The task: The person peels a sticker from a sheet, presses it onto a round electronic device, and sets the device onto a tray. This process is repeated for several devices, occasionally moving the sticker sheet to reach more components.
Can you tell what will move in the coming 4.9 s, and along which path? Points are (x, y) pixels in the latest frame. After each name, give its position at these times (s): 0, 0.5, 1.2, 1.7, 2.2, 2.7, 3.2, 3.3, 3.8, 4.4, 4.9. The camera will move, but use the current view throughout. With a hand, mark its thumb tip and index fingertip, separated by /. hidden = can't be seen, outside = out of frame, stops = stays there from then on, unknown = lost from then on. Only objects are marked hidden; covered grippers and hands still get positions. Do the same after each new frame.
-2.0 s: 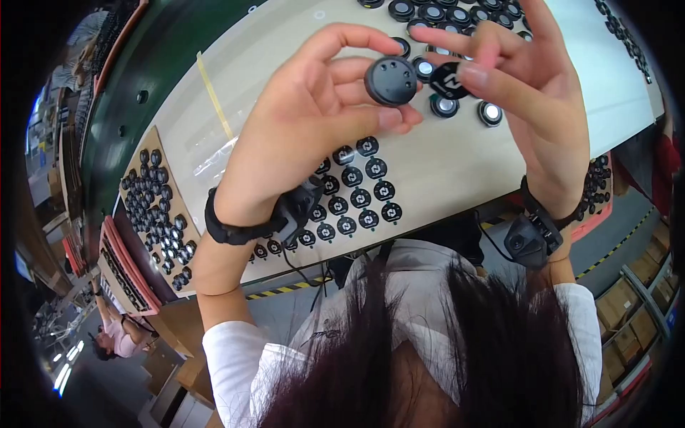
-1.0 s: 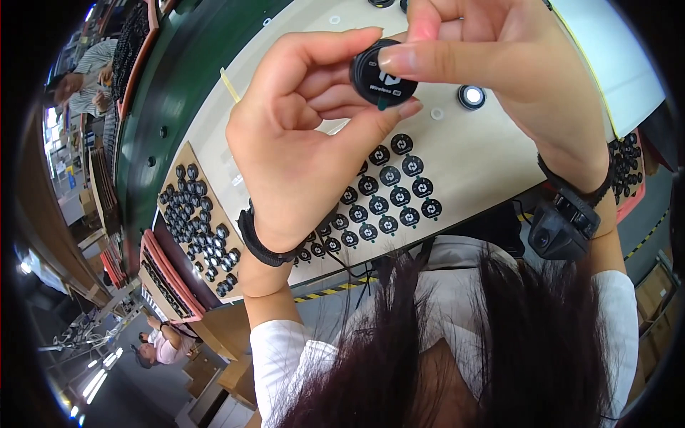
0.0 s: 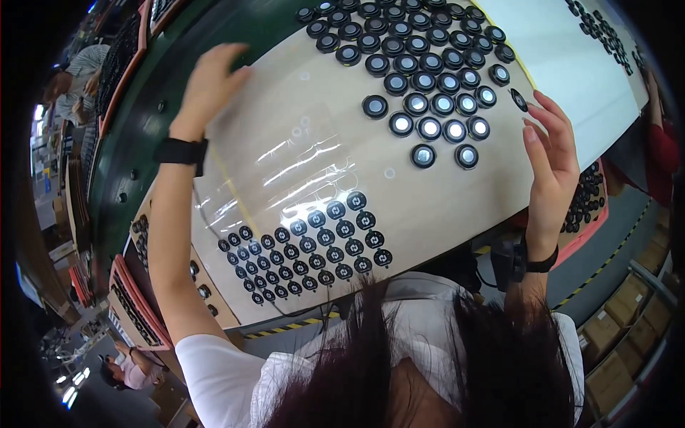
round black device: (375, 106) (368, 95) (305, 173) (298, 177) (249, 196) hidden hidden hidden hidden hidden hidden
round black logo sticker: (519, 100) (489, 112) (342, 147) (316, 159) (281, 164) hidden hidden hidden hidden hidden hidden
round black logo sticker: hidden hidden hidden hidden hidden (239, 234) (234, 238) (210, 228) (198, 207) (261, 152) (568, 80)
round black logo sticker: hidden hidden hidden hidden hidden hidden (245, 234) (245, 234) hidden hidden (507, 142)
left hand: (247, 69)/(242, 46) (364, 123)/(369, 95) (342, 176)/(316, 118) (330, 175)/(302, 111) (281, 189)/(250, 145) (174, 128)/(167, 118) (225, 189)/(204, 175) (223, 197)/(200, 180) (213, 192)/(200, 185) (273, 147)/(260, 135) (391, 72)/(366, 54)
right hand: (527, 132)/(531, 109) (497, 130)/(500, 115) (334, 140)/(325, 112) (332, 194)/(333, 176) (289, 125)/(283, 75) (237, 221)/(238, 216) (239, 235)/(234, 229) (231, 231)/(208, 219) (248, 221)/(204, 209) (324, 224)/(281, 154) (519, 140)/(564, 94)

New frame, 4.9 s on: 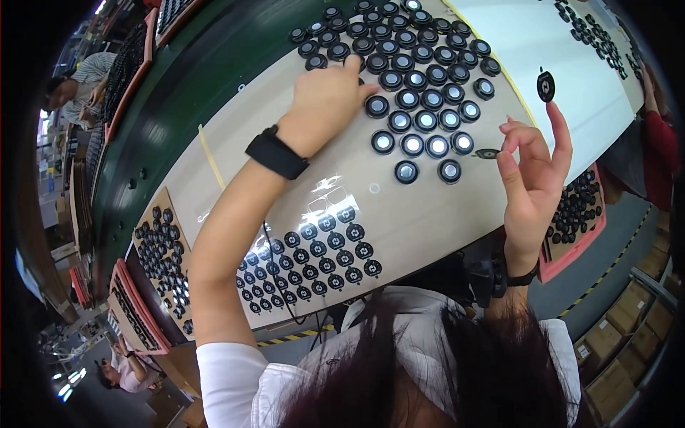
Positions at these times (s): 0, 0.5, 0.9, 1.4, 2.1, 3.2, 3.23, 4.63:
round black device: (360, 82) (328, 111) (327, 179) (316, 179) (295, 180) (246, 156) (252, 157) (183, 77)
round black logo sticker: (546, 87) (529, 60) hidden hidden hidden (346, 20) (345, 24) (400, 72)
round black logo sticker: (487, 153) (473, 139) (378, 164) (342, 161) (305, 168) (327, 138) (331, 140) hidden
left hand: (378, 89)/(355, 72) (337, 125)/(342, 93) (351, 193)/(335, 127) (340, 191)/(319, 135) (320, 198)/(285, 143) (347, 178)/(336, 82) (349, 182)/(335, 83) (188, 84)/(183, 77)
right hand: (497, 151)/(544, 102) (485, 131)/(522, 73) (376, 142)/(411, 36) (347, 143)/(378, 46) (336, 178)/(395, 58) (343, 135)/(389, 29) (345, 138)/(389, 31) (405, 129)/(409, 81)

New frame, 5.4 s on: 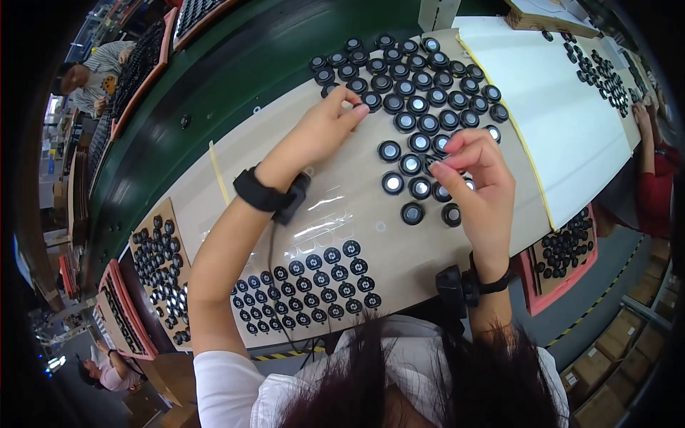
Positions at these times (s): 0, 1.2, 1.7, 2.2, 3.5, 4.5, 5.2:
round black device: (348, 104) (326, 189) (250, 94) (217, 105) (217, 105) hidden hidden
round black logo sticker: (432, 164) (336, 171) (252, 90) hidden hidden hidden hidden
round black logo sticker: (226, 274) (226, 274) (226, 274) (226, 274) (226, 274) (226, 274) (213, 296)
left hand: (364, 119)/(355, 104) (346, 198)/(331, 132) (253, 102)/(254, 80) (351, 151)/(353, 122) (392, 162)/(397, 136) (249, 86)/(238, 72) (214, 225)/(202, 217)
right hand: (439, 167)/(449, 168) (349, 161)/(374, 118) (391, 87)/(453, 30) (435, 81)/(456, 48) (426, 89)/(429, 64) (409, 91)/(408, 88) (216, 284)/(217, 281)

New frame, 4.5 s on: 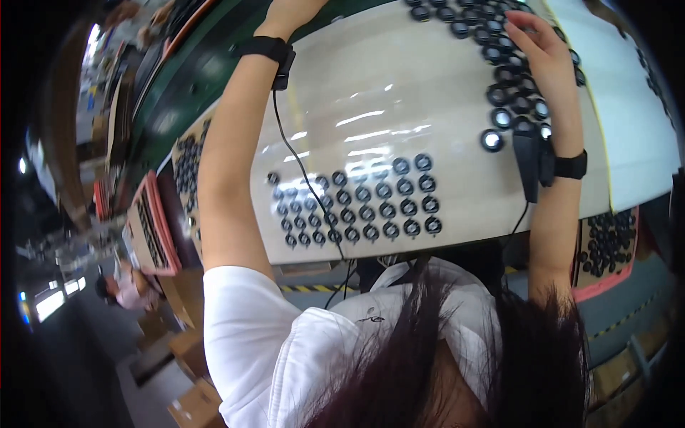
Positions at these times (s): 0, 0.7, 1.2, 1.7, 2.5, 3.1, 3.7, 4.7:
round black device: (491, 140) (491, 140) (502, 136) (449, 149) (427, 163) (410, 159) (383, 53) hidden
round black logo sticker: (273, 178) (253, 202) (354, 283) (481, 141) (434, 162) (406, 149) (389, 50) hidden
left hand: (322, 3)/outside (265, 135)/(253, 127) (497, 164)/(507, 135) (458, 171)/(454, 89) (419, 168)/(411, 92) (420, 176)/(409, 88) (374, 74)/(389, 38) (372, 265)/(354, 222)
right hand: (496, 28)/(494, 26) (258, 191)/(260, 189) (369, 268)/(379, 265) (512, 127)/(520, 146) (426, 133)/(448, 153) (405, 134)/(426, 136) (453, 107)/(497, 23) (453, 123)/(427, 120)

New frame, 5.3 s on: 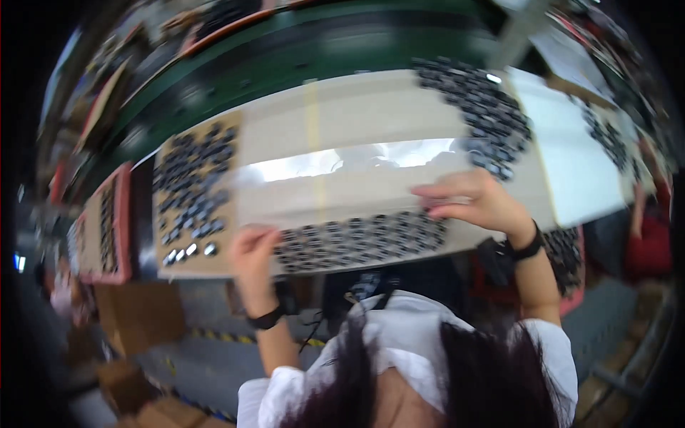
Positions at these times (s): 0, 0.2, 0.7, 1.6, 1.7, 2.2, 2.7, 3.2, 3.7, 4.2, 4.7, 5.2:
clear sticker sheet: (353, 214) (368, 230) (386, 218) (378, 216) (379, 211) (386, 212) (381, 211) (381, 211) (374, 238) (347, 259) (326, 263) (361, 218)
bunch of round black devices: (492, 139) (492, 139) (492, 139) (492, 139) (492, 139) (492, 139) (492, 139) (492, 139) (488, 150) (388, 120) (366, 115) (355, 111)
left hand: (270, 237)/(266, 232) (272, 250)/(264, 250) (319, 259)/(318, 258) (322, 249)/(310, 256) (318, 247)/(306, 254) (336, 245)/(332, 221) (401, 274)/(397, 235) (327, 280)/(309, 242) (268, 275)/(262, 260) (256, 261)/(260, 255) (247, 269)/(252, 264) (288, 197)/(290, 192)
right hand: (438, 213)/(423, 199) (453, 224)/(446, 214) (455, 233)/(449, 228) (440, 219)/(451, 217) (435, 217)/(448, 216) (436, 212)/(458, 202) (414, 254)/(407, 218) (453, 264)/(454, 209) (495, 188)/(501, 133) (389, 152)/(390, 104) (411, 192)/(388, 164) (364, 104)/(353, 79)

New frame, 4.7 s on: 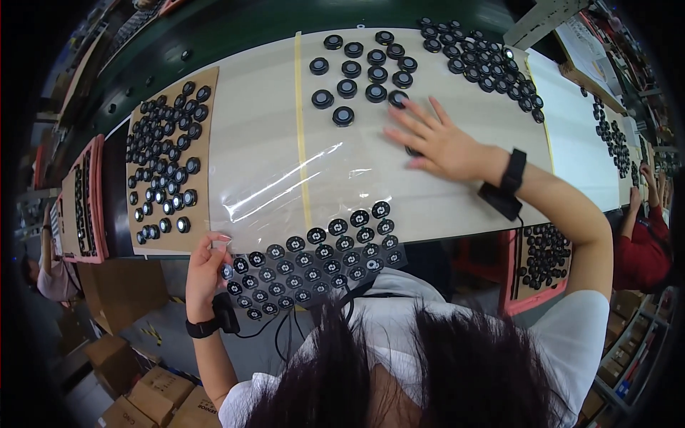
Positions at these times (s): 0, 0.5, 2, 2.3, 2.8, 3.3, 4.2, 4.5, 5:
round black device: (347, 88) (347, 88) (347, 88) (358, 84) (407, 85) (400, 89) (380, 83) (379, 109) hidden
round black logo sticker: hidden hidden (418, 159) (452, 63) (443, 80) (416, 84) (399, 78) (398, 99) hidden
round black logo sticker: hidden hidden (404, 84) hidden hidden hidden hidden hidden (400, 61)
clear sticker sheet: (308, 241) (350, 192) (382, 148) stops
bunch of round black devices: (362, 75) (349, 70) (363, 60) stops
left hand: (223, 246)/(228, 240) (267, 164)/(269, 158) (376, 135)/(352, 119) (372, 94)/(365, 71) (421, 93)/(420, 66) (407, 107)/(405, 63) (403, 97)/(394, 51) (379, 116)/(388, 83) (293, 29)/(285, 12)
right hand: (407, 164)/(384, 131) (360, 62)/(349, 33) (429, 141)/(416, 91) (457, 57)/(467, 12) (446, 64)/(454, 25) (425, 59)/(431, 26) (408, 77)/(418, 18) (418, 76)/(457, 19) (410, 82)/(408, 61)

